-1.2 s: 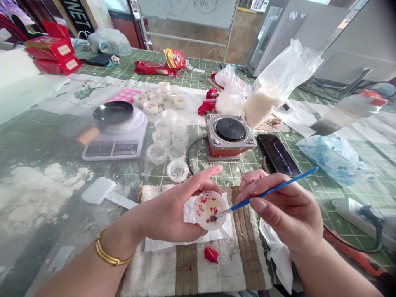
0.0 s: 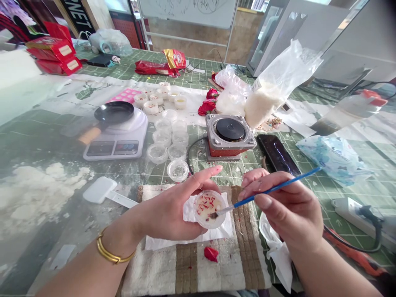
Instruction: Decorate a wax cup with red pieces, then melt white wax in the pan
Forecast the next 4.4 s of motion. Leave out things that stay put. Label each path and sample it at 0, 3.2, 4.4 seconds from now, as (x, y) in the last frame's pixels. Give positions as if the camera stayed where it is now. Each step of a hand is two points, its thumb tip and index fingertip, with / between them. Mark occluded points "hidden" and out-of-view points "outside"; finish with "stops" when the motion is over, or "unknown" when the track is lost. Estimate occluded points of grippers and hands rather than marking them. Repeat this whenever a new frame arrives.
blue paintbrush: (266, 191) (272, 174) (294, 184)
left hand: (208, 230)/(220, 169) (172, 96)/(168, 90) (200, 168)/(192, 129)
right hand: (257, 199)/(258, 194) (284, 169)/(272, 158) (289, 210)/(294, 213)

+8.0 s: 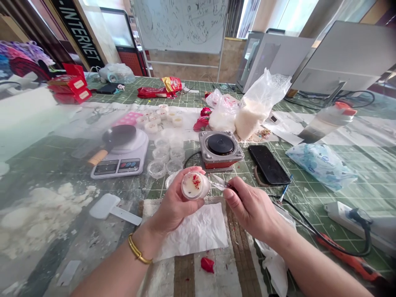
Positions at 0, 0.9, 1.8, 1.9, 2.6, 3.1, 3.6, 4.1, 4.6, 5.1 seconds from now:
wax cup with red pieces: (194, 185) (195, 184) (198, 188) (199, 190) (202, 195) (196, 193) (205, 202) (196, 189) (193, 191) (197, 197)
dark-handled snips: (228, 188) (226, 190) (227, 187) (229, 182) (230, 182) (233, 180) (234, 182) (283, 202) (289, 207) (241, 204)
left hand: (207, 201)/(199, 171) (207, 196)/(193, 173) (209, 201)/(199, 177) (209, 202)/(201, 177) (210, 209)/(208, 184) (207, 213)/(205, 185) (207, 214)/(213, 191) (208, 202)/(200, 180) (209, 204)/(193, 178) (210, 215)/(202, 186)
right hand: (226, 191)/(232, 197) (222, 194)/(229, 198) (222, 188)/(230, 193) (223, 186)/(231, 192) (225, 188)/(234, 194) (226, 186)/(231, 183) (230, 189)/(230, 179) (282, 209)/(290, 211) (289, 217)/(283, 204) (246, 210)/(237, 200)

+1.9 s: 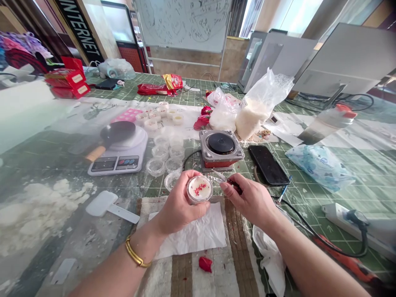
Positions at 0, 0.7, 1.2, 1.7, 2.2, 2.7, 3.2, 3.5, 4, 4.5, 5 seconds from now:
wax cup with red pieces: (199, 189) (201, 195) (196, 192) (205, 201) (195, 188) (193, 190) (196, 196) (203, 213) (206, 219) stops
dark-handled snips: (229, 182) (230, 182) (233, 180) (234, 182) (283, 203) (290, 208) (242, 204) (252, 206) (249, 204) (242, 210) (245, 211)
left hand: (208, 201)/(201, 176) (210, 209)/(208, 184) (207, 212)/(205, 184) (207, 214)/(213, 191) (207, 202)/(200, 179) (209, 203)/(193, 177) (210, 214)/(202, 185) (211, 241)/(213, 200) (212, 251)/(216, 207) stops
right hand: (223, 186)/(231, 192) (225, 188)/(234, 194) (226, 186)/(231, 183) (230, 189)/(231, 179) (281, 211)/(289, 212) (289, 219)/(284, 206) (247, 210)/(238, 200) (254, 213)/(253, 201) (252, 209)/(246, 199) (247, 218)/(239, 208) (249, 213)/(243, 207)

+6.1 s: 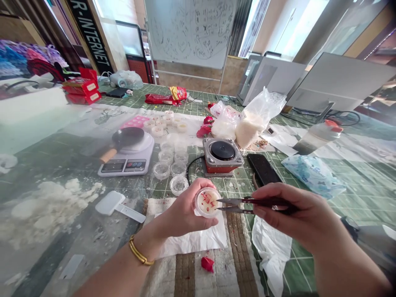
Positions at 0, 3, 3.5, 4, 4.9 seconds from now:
white plastic scoop: (118, 206) (118, 206) (118, 206) (112, 204) (102, 201)

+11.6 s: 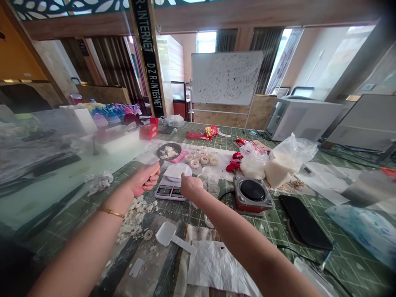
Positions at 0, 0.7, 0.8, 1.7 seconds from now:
small black pan with wooden handle: (168, 152) (256, 186) (257, 186) (256, 190)
scoopful of white wax chunks: (168, 153) (256, 185) (257, 186) (257, 189)
crumpled white tissue: (311, 276) (311, 276) (311, 276) (324, 294)
left hand: (160, 163)/(159, 173) (257, 199)/(247, 213) (261, 201)/(251, 215) outside/(244, 287)
right hand: (179, 189)/(181, 183) (293, 285)/(281, 280) (297, 290)/(286, 288) outside

